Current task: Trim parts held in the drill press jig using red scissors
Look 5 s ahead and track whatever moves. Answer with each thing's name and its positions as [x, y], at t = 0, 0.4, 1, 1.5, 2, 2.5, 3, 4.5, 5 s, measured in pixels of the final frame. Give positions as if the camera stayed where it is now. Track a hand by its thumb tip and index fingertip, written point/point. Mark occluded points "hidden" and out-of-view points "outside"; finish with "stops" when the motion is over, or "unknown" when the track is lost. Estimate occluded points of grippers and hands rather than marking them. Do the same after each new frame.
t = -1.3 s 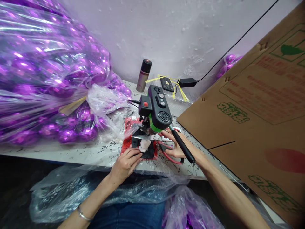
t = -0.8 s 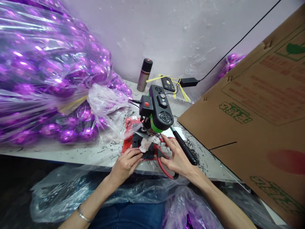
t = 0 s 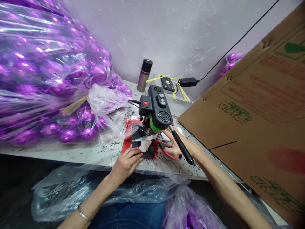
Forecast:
right hand: [162, 148]/[155, 129] [161, 149]/[156, 129] [161, 148]/[156, 130] [165, 147]/[156, 131] [163, 150]/[157, 137] [166, 149]/[158, 134] [167, 147]/[159, 132] [166, 149]/[161, 134] [164, 151]/[163, 148]

